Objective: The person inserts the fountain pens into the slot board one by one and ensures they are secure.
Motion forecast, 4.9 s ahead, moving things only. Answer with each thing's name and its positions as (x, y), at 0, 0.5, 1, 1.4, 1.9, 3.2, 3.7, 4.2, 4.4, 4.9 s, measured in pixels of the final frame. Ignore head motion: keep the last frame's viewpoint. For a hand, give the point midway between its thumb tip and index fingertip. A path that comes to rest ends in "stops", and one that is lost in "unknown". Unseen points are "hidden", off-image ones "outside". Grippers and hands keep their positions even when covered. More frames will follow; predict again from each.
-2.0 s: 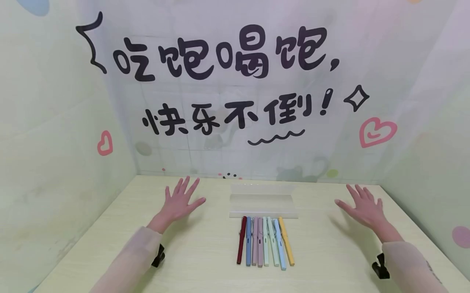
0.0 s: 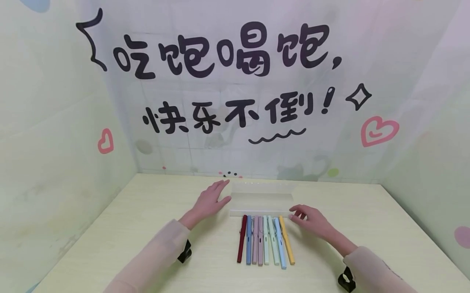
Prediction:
yellow fountain pen: (287, 240) (287, 240) (288, 239) (296, 240) (297, 242) (301, 204) (300, 192) (298, 186) (297, 188) (296, 190)
left hand: (223, 188) (224, 183) stops
right hand: (283, 214) (275, 217) (274, 220) (276, 221) (276, 223) (292, 181) (293, 170) (292, 168) (292, 170) (289, 174)

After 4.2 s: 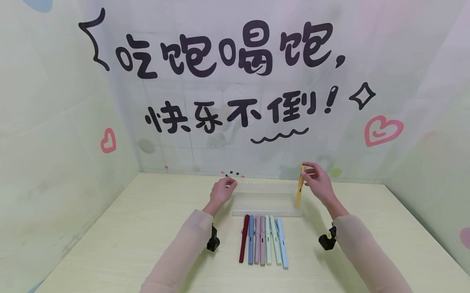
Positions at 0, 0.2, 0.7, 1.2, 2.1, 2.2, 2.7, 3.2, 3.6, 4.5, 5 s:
right hand: (295, 168) (294, 169) (291, 174) (291, 175) (289, 175) (289, 175) (290, 174) (290, 175) (295, 173) (275, 213) (270, 222)

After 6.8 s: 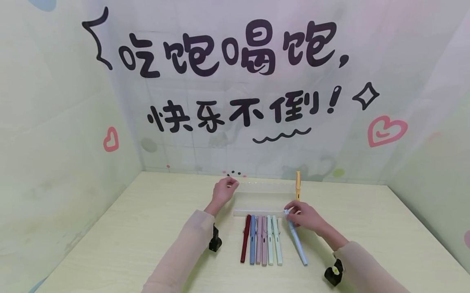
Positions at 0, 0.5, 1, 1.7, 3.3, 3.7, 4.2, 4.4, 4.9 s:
light blue fountain pen: (296, 238) (297, 222) (299, 201) (297, 186) (292, 192) stops
right hand: (279, 213) (284, 197) (290, 177) (291, 165) (285, 173) (285, 172) (285, 173) (285, 173) (289, 170)

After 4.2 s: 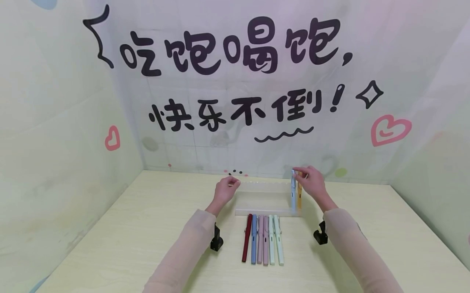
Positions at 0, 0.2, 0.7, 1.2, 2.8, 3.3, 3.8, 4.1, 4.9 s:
pale green fountain pen: (279, 240) (279, 240) (279, 240) (279, 240) (278, 239) (286, 242) (290, 241) (293, 239) (291, 230)
right hand: (286, 172) (287, 172) (291, 170) (302, 170) (271, 221) (270, 223) (272, 221) (274, 220) (273, 207)

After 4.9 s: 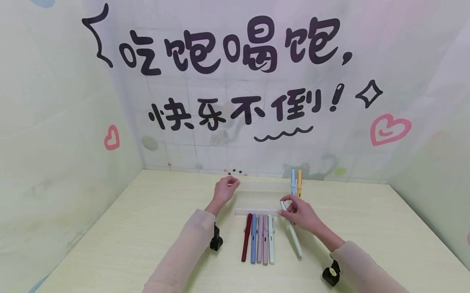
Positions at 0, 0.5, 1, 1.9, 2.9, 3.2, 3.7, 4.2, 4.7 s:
pale green fountain pen: (292, 230) (295, 220) (294, 206) (291, 186) (288, 190) stops
right hand: (273, 207) (276, 195) (283, 178) (282, 165) (278, 170) stops

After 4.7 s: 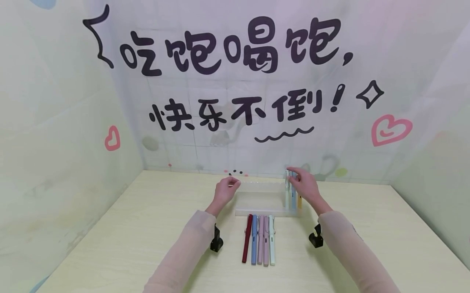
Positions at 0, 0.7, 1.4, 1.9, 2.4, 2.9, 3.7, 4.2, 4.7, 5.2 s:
pale mint fountain pen: (272, 240) (272, 240) (272, 240) (272, 240) (272, 240) (272, 240) (282, 244) (288, 241) (289, 239) (287, 233)
right hand: (281, 172) (280, 171) (279, 179) (272, 201) (266, 214) (264, 219) (267, 224) (269, 224) (268, 218) (267, 211)

